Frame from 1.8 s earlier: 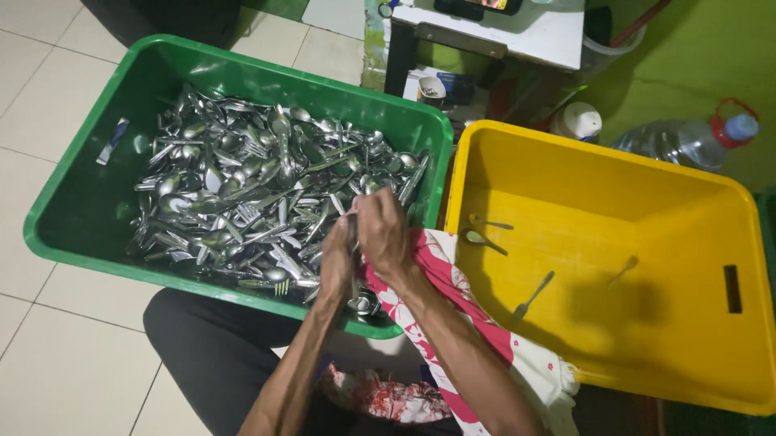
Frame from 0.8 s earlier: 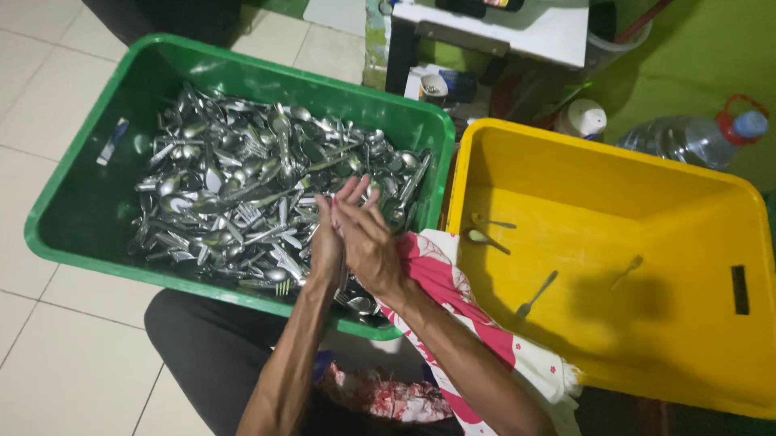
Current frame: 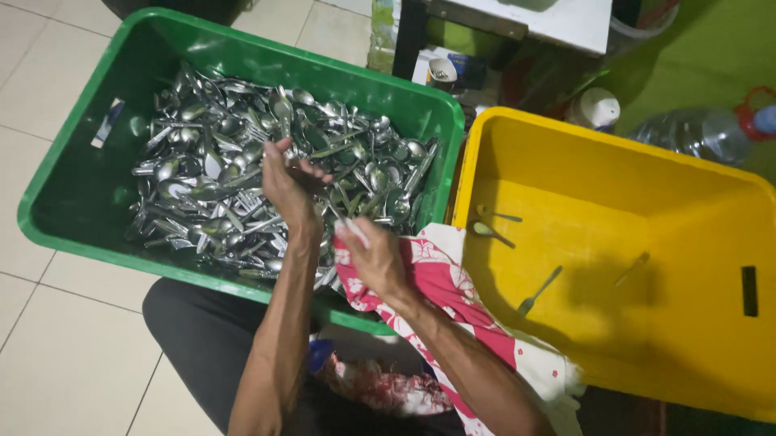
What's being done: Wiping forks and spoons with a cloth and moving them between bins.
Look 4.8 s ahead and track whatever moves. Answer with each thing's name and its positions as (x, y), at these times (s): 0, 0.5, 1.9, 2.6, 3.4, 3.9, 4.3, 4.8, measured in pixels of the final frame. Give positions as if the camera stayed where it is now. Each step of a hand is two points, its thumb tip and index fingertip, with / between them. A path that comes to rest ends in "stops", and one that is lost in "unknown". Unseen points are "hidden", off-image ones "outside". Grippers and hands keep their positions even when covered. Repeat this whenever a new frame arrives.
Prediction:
steel spoon: (327, 203) (329, 214) (326, 208) (332, 210) (346, 204) (350, 206) (333, 206) (350, 212)
left hand: (260, 149)/(290, 145) (299, 162)/(339, 168) (301, 177)/(309, 179) (302, 173)/(316, 168) (345, 189)/(354, 176) (349, 212)/(351, 186) (317, 193)/(318, 170) (356, 229)/(360, 222)
right hand: (339, 234)/(342, 240) (358, 207)/(350, 192) (344, 225)/(334, 213) (340, 224)/(335, 212) (355, 208)/(353, 205) (355, 202)/(355, 198) (339, 223)/(338, 221) (356, 207)/(350, 206)

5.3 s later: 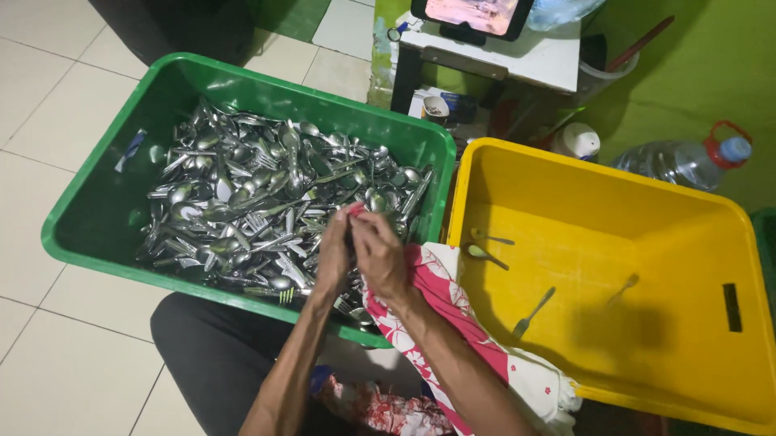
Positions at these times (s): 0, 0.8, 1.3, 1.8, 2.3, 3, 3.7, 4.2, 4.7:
red and white floral cloth: (458, 322) (457, 325) (459, 328) (459, 335) (562, 409) (517, 423) (461, 421) (473, 378) (461, 340)
steel spoon: (352, 230) (351, 234) (333, 225) (342, 227) (354, 228) (354, 228) (354, 228) (354, 228) (364, 226)
left hand: (341, 218)/(361, 206) (332, 207)/(348, 200) (308, 201)/(327, 194) (297, 191)/(314, 188) outside/(518, 376) (448, 392)/(451, 379) (411, 390)/(432, 364) (352, 280)/(350, 268) (352, 257)/(352, 255)
right hand: (353, 229)/(348, 222) (352, 255)/(341, 242) (351, 246)/(347, 229) (352, 323)/(340, 310) (661, 422)/(640, 398) (510, 430)/(507, 405) (466, 412)/(459, 378) (475, 325)/(500, 289) (477, 263)/(483, 249)

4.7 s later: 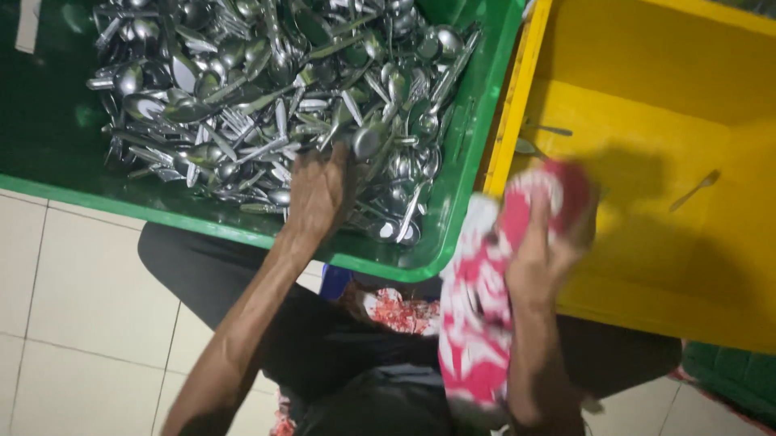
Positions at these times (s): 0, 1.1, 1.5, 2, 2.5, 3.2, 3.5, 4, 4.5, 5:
red and white floral cloth: (491, 291) (449, 287) (457, 300) (456, 299) (449, 307) (453, 303) (453, 300) (451, 302) (444, 255) (445, 279)
steel spoon: (361, 151) (386, 191) (375, 148) (357, 166) (500, 177) (701, 193) stops
steel spoon: hidden hidden hidden hidden hidden hidden hidden hidden (332, 152) (363, 170)
left hand: (350, 168)/(350, 163) (381, 201)/(379, 162) (364, 177)/(373, 157) (352, 129)/(350, 135) (404, 133)/(398, 129) (365, 113)/(363, 114) (321, 123)/(329, 115) (397, 159)/(401, 145) (315, 170)/(325, 161) (346, 191)/(359, 188)
right hand: (523, 192)/(533, 170) (397, 152)/(415, 165) (380, 167)/(379, 152) (377, 201)/(376, 201) (367, 227)/(383, 236) (362, 225)/(376, 233) (364, 225)/(375, 235) (359, 232)/(366, 222) (411, 115)/(419, 109) (380, 143)/(376, 128)

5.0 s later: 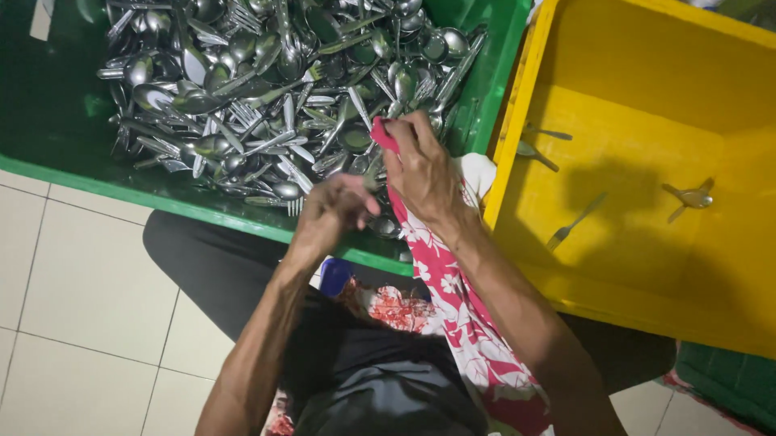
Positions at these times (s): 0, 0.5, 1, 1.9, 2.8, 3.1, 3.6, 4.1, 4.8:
steel spoon: (371, 170) (374, 166) (375, 169) (376, 136) (413, 110) (396, 119) (374, 128) (335, 149) (363, 139)
left hand: (354, 190)/(366, 187) (365, 192)/(373, 191) (366, 195)/(374, 193) (364, 185)/(380, 192) (439, 205)/(420, 226) (409, 183)/(381, 176) (358, 83)/(390, 96) (290, 78)/(308, 68) (343, 89)/(369, 85)
right hand: (388, 144)/(386, 130) (394, 139)/(393, 129) (392, 149)/(391, 136) (411, 136)/(407, 130) (401, 116)/(404, 119) (394, 133)/(390, 131) (379, 150)/(381, 169) (379, 147)/(386, 156) (379, 165)/(378, 154)

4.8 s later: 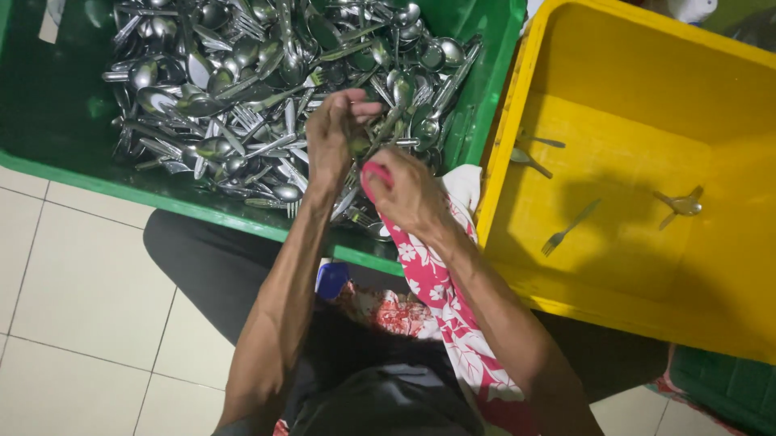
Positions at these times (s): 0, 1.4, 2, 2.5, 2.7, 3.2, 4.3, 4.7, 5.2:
red and white floral cloth: (441, 288) (438, 279) (439, 282) (438, 274) (437, 273) (437, 272) (437, 278) stops
steel spoon: (361, 148) (375, 148) (374, 156) (383, 155) (378, 167) (369, 158) (352, 121) (382, 133) (374, 159)
left hand: (342, 100)/(367, 96) (366, 162)/(381, 174) (360, 166)/(374, 168) (375, 173)/(383, 161) (366, 159)/(371, 152) (354, 128)/(378, 112) (359, 121)/(385, 115) (368, 152)/(387, 158) (363, 167)/(376, 165)
right hand: (377, 173)/(376, 163) (385, 148)/(386, 131) (388, 143)/(382, 129) (390, 133)/(393, 123) (383, 142)/(394, 139) (393, 135)/(391, 126) (370, 159)/(384, 168) (396, 142)/(393, 127) (393, 141)/(387, 127)

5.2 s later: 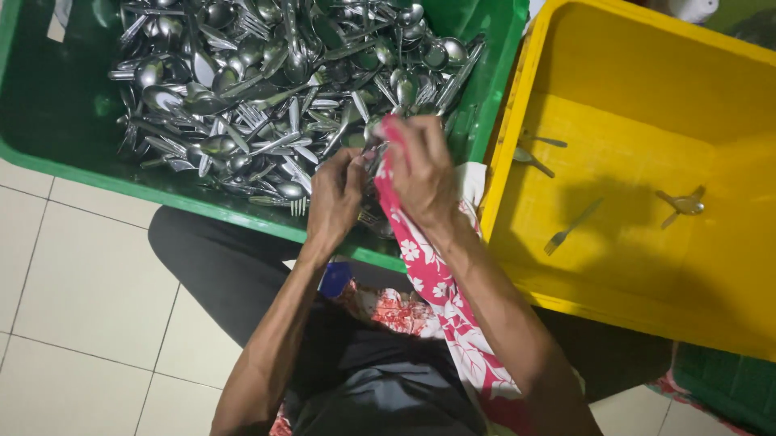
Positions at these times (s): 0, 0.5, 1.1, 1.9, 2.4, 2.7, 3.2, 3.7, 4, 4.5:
steel spoon: (373, 155) (401, 175) (372, 147) (360, 134) (366, 110) (384, 156) (378, 161) (390, 173) (381, 159) (365, 121)
left hand: (362, 163)/(375, 161) (377, 165)/(380, 158) (357, 114)/(378, 101) (344, 93)/(352, 86) (356, 133)/(374, 141) (382, 163)/(393, 171) (370, 164)/(382, 167) (389, 160)/(383, 144) (368, 121)/(387, 105) (350, 94)/(372, 90)
right hand: (392, 136)/(386, 123) (394, 138)/(394, 125) (372, 156)/(363, 147) (375, 165)/(371, 162) (404, 140)/(395, 113) (391, 140)/(389, 127) (391, 139)/(384, 121) (390, 128)/(393, 124) (395, 126)/(390, 118) (385, 144)/(378, 117)

